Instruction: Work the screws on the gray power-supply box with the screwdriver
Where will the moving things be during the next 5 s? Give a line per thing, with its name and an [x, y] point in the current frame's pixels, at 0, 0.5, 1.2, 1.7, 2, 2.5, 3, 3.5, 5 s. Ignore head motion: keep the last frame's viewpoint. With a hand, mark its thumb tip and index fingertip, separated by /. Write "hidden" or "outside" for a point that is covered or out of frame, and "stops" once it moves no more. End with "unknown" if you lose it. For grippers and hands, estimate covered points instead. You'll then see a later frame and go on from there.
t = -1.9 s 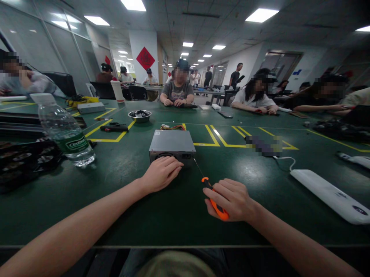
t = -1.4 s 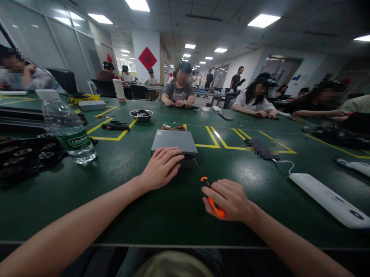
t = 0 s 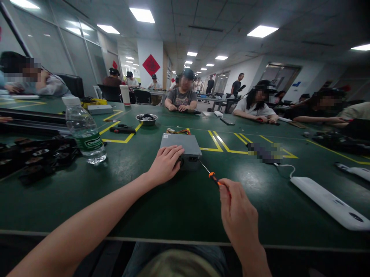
orange and black screwdriver: [215, 179] [212, 183] [214, 183] [211, 177] [212, 170] [212, 179] [212, 177] [213, 176] [207, 182]
right hand: [220, 189]/[219, 184] [212, 193]/[218, 190] [216, 194]/[217, 186] [214, 186]/[212, 177] [206, 182]/[207, 178] [209, 190]/[207, 188] [212, 188]/[210, 185] [212, 185]/[211, 183] [203, 194]/[203, 193]

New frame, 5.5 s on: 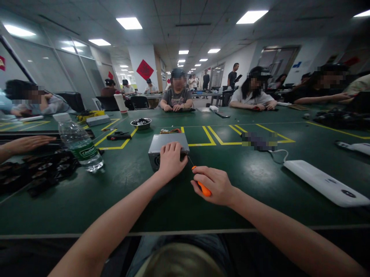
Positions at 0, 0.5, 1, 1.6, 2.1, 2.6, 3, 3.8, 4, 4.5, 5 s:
orange and black screwdriver: [197, 174] [198, 175] [196, 175] [193, 178] [185, 177] [184, 177] [180, 175] [177, 173] stops
left hand: [185, 155]/[183, 149] [184, 157]/[183, 149] [185, 156]/[182, 149] [175, 159]/[176, 146] [172, 160]/[175, 147] stops
right hand: [195, 183]/[195, 180] [196, 184]/[196, 182] [194, 183]/[193, 182] [191, 187]/[190, 187] [185, 188]/[184, 187] [182, 188]/[182, 186] [180, 193]/[177, 185] [175, 186]/[175, 178] [180, 181]/[173, 176] [179, 183]/[178, 174] [177, 182]/[178, 174]

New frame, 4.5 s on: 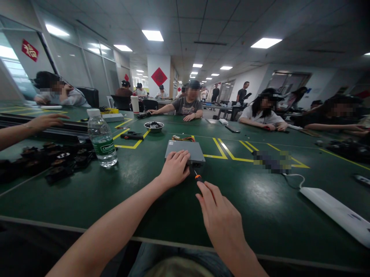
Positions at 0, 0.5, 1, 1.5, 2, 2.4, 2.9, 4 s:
orange and black screwdriver: [200, 181] [200, 182] [202, 184] [202, 184] [198, 185] [198, 186] [217, 189] [220, 183]
right hand: [202, 194]/[200, 184] [200, 192]/[199, 184] [200, 193]/[201, 187] [202, 194]/[201, 185] [198, 197]/[197, 187] [199, 197]/[198, 186] [216, 202]/[218, 191] [228, 193]/[226, 183]

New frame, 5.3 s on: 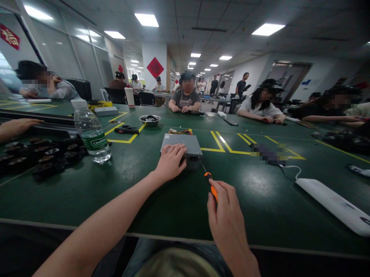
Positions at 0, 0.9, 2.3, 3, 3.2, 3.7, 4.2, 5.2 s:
orange and black screwdriver: [210, 181] [207, 181] [224, 182] [203, 177] [203, 176] [199, 174] stops
left hand: [185, 159]/[188, 151] [185, 159]/[188, 150] [187, 167]/[197, 159] [183, 160]/[187, 148] stops
right hand: [212, 193]/[211, 181] [210, 194]/[210, 182] [230, 195]/[228, 187] [206, 189]/[203, 181] [209, 187]/[205, 180] [201, 187]/[196, 181] [200, 192]/[197, 185] [199, 186]/[192, 187]

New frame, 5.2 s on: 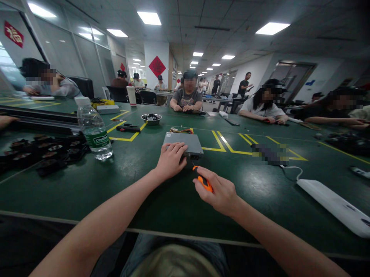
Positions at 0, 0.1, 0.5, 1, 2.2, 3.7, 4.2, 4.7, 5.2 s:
orange and black screwdriver: [199, 173] [200, 172] [201, 173] [198, 178] [199, 177] [218, 173] [207, 179] [215, 174] [211, 176]
right hand: [199, 185]/[193, 185] [200, 184]/[194, 184] [201, 184]/[196, 184] [199, 187]/[192, 187] [201, 185]/[197, 186] [217, 180]/[217, 181] [206, 190]/[203, 192] [215, 182]/[212, 181] [209, 185]/[207, 186]

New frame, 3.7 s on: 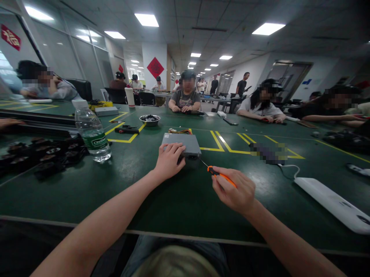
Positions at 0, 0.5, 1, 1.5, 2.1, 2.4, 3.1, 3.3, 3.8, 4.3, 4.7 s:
orange and black screwdriver: [215, 172] [205, 179] [212, 173] [209, 176] [209, 176] [210, 176] [201, 181] [201, 182] [201, 181] [208, 179] [208, 177]
left hand: [184, 158]/[186, 149] [183, 158]/[187, 149] [183, 158]/[187, 149] [183, 158]/[187, 149] [183, 158]/[187, 149] [184, 158]/[187, 149] [185, 157]/[187, 149] [185, 157]/[187, 149] [185, 157]/[187, 149] [186, 159]/[188, 148] [188, 164]/[193, 157]
right hand: [214, 180]/[214, 181] [204, 190]/[201, 192] [213, 181]/[209, 180] [207, 185]/[204, 185] [208, 185]/[204, 185] [209, 184]/[206, 184] [199, 193]/[192, 192] [201, 192]/[195, 191] [200, 192]/[195, 192] [208, 188]/[204, 189] [208, 187]/[204, 188]

